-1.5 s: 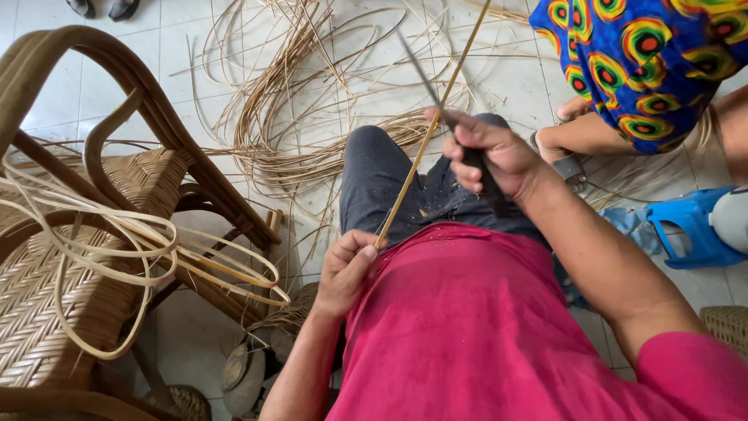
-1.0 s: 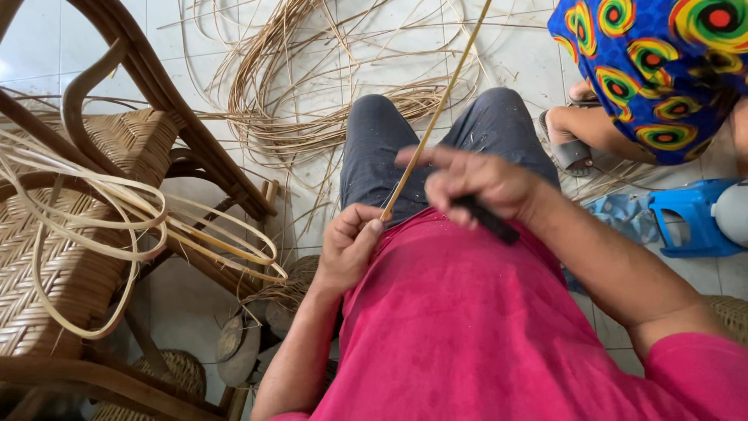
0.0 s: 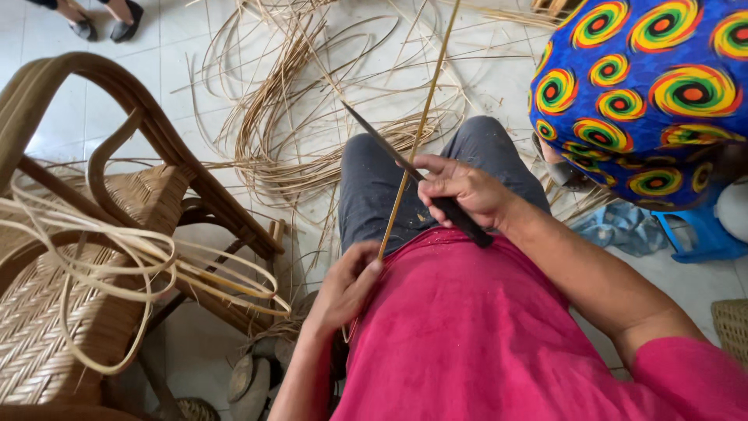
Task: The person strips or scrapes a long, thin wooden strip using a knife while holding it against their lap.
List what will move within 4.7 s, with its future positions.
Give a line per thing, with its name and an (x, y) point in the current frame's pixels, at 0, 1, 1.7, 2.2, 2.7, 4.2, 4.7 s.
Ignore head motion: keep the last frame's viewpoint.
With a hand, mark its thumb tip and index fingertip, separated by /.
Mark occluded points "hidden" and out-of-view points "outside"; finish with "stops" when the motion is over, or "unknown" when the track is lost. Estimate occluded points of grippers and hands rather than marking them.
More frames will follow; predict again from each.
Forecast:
knife with black handle: (416, 175) (411, 197) (406, 213) (415, 184) (403, 216) (419, 159) (429, 219)
long thin rattan strip: (420, 134) (415, 159) (422, 155) (410, 158) (418, 162) (405, 148) (419, 152)
left hand: (380, 261)/(385, 247) (402, 228)/(408, 205) (399, 213)/(401, 220) (387, 221)/(398, 215) (397, 216)/(405, 215) (387, 236)/(394, 221) (393, 231)/(399, 225)
right hand: (425, 188)/(405, 166) (422, 213)/(399, 180) (415, 226)/(399, 186) (428, 200)/(411, 168) (411, 229)/(392, 195) (427, 171)/(408, 147) (421, 207)/(392, 188)

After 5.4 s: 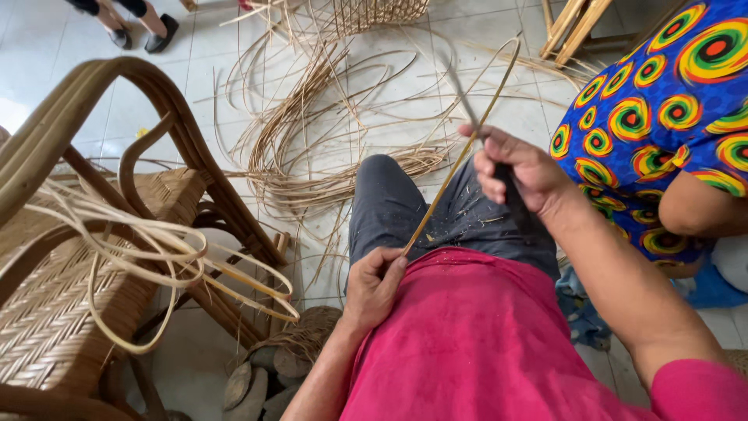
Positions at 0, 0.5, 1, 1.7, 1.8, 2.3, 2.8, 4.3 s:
knife with black handle: (485, 143) (493, 141) (503, 134) (543, 113) (563, 105) (499, 134) (467, 214) (433, 215)
long thin rattan strip: (458, 161) (458, 174) (457, 178) (480, 122) (465, 103) (454, 151) (458, 177) (445, 189)
left hand: (403, 260)/(407, 255) (403, 257)/(405, 250) (394, 267)/(400, 261) (387, 152)/(392, 143) (381, 109)/(386, 103) (398, 187)/(399, 182) (433, 206)/(436, 210) (428, 216)/(441, 214)
right hand: (488, 145)/(463, 129) (495, 140)/(472, 124) (504, 131)/(481, 117) (550, 112)/(519, 94) (572, 94)/(539, 78) (501, 127)/(482, 123) (456, 201)/(435, 177) (441, 224)/(423, 199)

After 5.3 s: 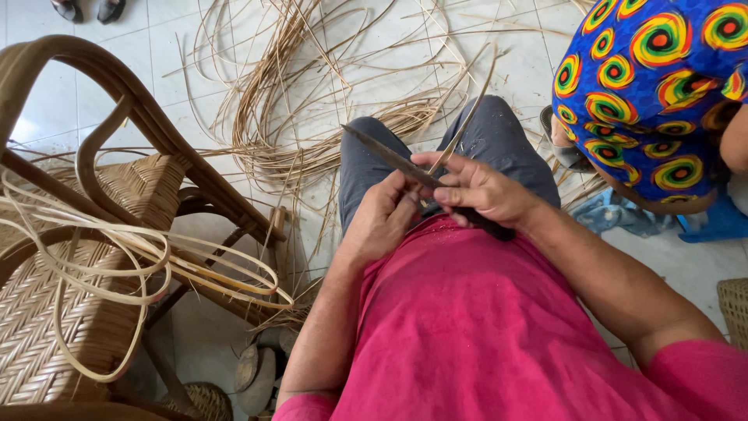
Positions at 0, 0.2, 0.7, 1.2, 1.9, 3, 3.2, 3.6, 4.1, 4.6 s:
knife with black handle: (425, 179) (422, 182) (423, 184) (415, 195) (472, 141) (444, 147) (433, 171) (450, 152) (421, 199) (442, 146)
long thin rattan strip: (444, 156) (441, 158) (435, 162) (433, 172) (434, 175) (421, 167) (419, 183) (419, 173) stops
left hand: (417, 193)/(432, 187) (434, 182)/(440, 186) (423, 188)/(425, 185) (420, 195)/(431, 193) (410, 216)/(417, 201) (404, 206)/(416, 191) (404, 206)/(416, 192) (405, 205)/(414, 191) (403, 204)/(414, 205) (405, 207)/(415, 199)
right hand: (436, 195)/(416, 161) (433, 196)/(413, 162) (430, 195)/(412, 163) (421, 209)/(402, 168) (469, 139)/(454, 126) (443, 162)/(451, 174) (447, 181)/(456, 186) (451, 166)/(456, 176) (428, 206)/(441, 212) (445, 160)/(456, 172)

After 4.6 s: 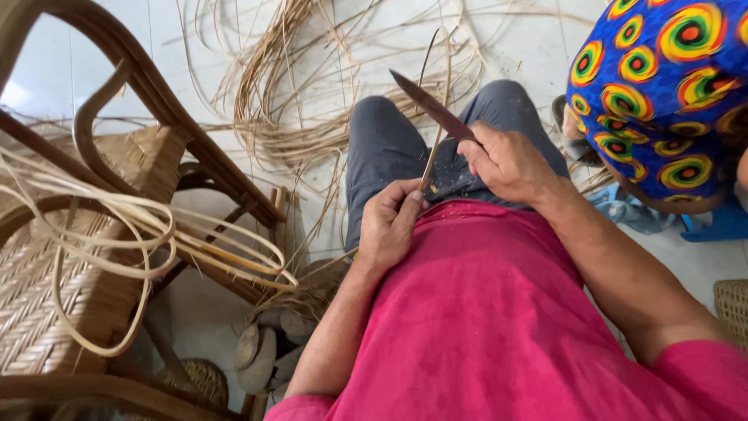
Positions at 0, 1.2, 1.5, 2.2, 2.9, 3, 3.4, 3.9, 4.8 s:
knife with black handle: (458, 130) (429, 173) (430, 180) (429, 182) (429, 181) (448, 144) (451, 132) (488, 116) (446, 188)
long thin rattan strip: (431, 158) (433, 151) (436, 151) (435, 152) (443, 155) (434, 158) (436, 159) (442, 158) (471, 162)
left hand: (417, 193)/(427, 184) (412, 189)/(424, 178) (414, 191)/(423, 183) (411, 187)/(422, 200) (419, 192)/(428, 188) (419, 192)/(427, 183) (420, 192)/(431, 183) (407, 197)/(416, 193) (429, 196)/(429, 201)
right hand: (461, 145)/(471, 158) (442, 180)/(453, 183) (439, 189)/(448, 191) (442, 190)/(443, 190) (441, 192)/(451, 192) (452, 155)/(469, 160) (458, 143)/(469, 152) (485, 136)/(472, 143) (478, 187)/(444, 180)

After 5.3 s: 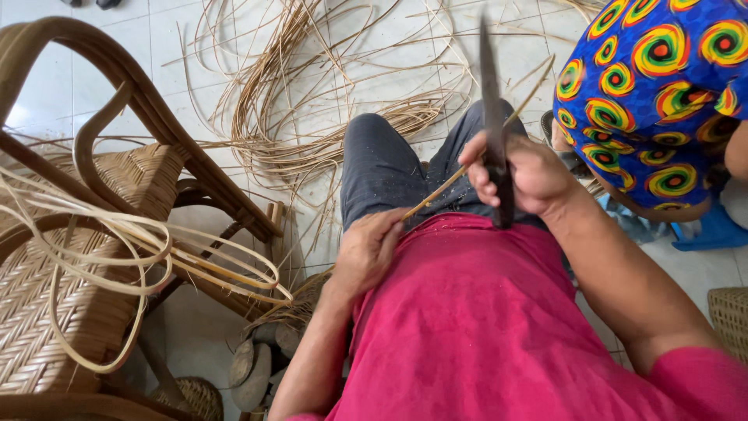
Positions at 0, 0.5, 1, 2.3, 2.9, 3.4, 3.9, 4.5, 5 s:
knife with black handle: (494, 126) (564, 108) (495, 109) (423, 214) (463, 173) (427, 205) (467, 179) (423, 185) (467, 187)
long thin rattan strip: (450, 181) (441, 209) (432, 167) (434, 178) (438, 171) (428, 168) (432, 170) (425, 177) (418, 179)
left hand: (403, 225)/(414, 212) (369, 155)/(368, 140) (364, 180)/(368, 146) (409, 215)/(413, 212) (417, 206)/(429, 195) (412, 202)/(420, 196) (414, 211)/(425, 199) (411, 213)/(409, 187) (399, 222)/(405, 204)
right hand: (492, 137)/(463, 158) (541, 115)/(530, 167) (486, 116)/(473, 135) (428, 218)/(400, 197) (450, 159)/(431, 137) (435, 214)/(408, 178) (454, 168)/(438, 151) (420, 207)/(426, 204) (468, 175)/(451, 175)

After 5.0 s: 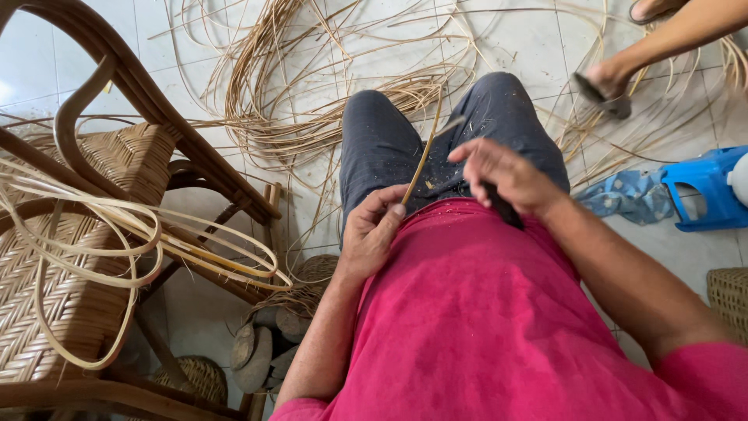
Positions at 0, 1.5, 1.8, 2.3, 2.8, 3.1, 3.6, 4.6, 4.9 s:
knife with black handle: (473, 170) (487, 157) (511, 141) (487, 124) (481, 176) (467, 183) (491, 157) (625, 103) (647, 117)
long thin rattan strip: (422, 161) (454, 143) (462, 151) (466, 150) (467, 154) (465, 153) (460, 156) (482, 191) (497, 174)
left hand: (401, 207)/(408, 187) (431, 180)/(437, 170) (428, 198)/(435, 188) (420, 199)/(428, 193) (441, 187)/(451, 182) (440, 188)/(451, 183) (440, 192)/(450, 186) (384, 178)/(381, 174) (430, 67)/(437, 32)
right hand: (474, 156)/(456, 157) (477, 153)/(454, 112) (501, 133)/(475, 95) (496, 141)/(472, 108) (479, 179)/(450, 145) (470, 192)/(442, 155) (485, 157)/(457, 121) (633, 122)/(601, 117) (652, 134)/(631, 132)

